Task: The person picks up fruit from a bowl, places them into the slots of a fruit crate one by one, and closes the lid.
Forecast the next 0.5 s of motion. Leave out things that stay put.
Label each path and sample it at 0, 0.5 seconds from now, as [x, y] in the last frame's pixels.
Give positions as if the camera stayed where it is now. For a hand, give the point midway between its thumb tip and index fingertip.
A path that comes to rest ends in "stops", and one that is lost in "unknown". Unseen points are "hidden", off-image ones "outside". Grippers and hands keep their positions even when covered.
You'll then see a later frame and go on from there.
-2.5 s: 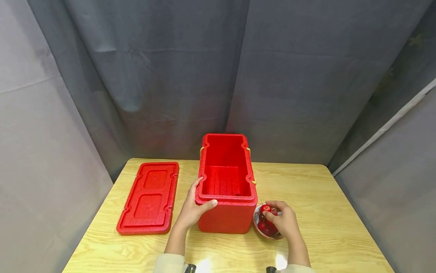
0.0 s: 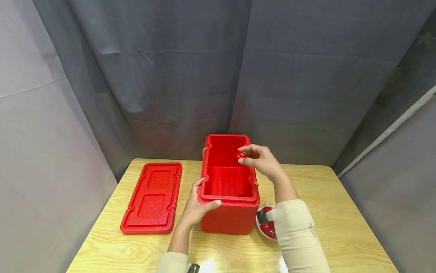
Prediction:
bright red cherry: [241, 156] [235, 149]
right hand: [245, 155] [240, 148]

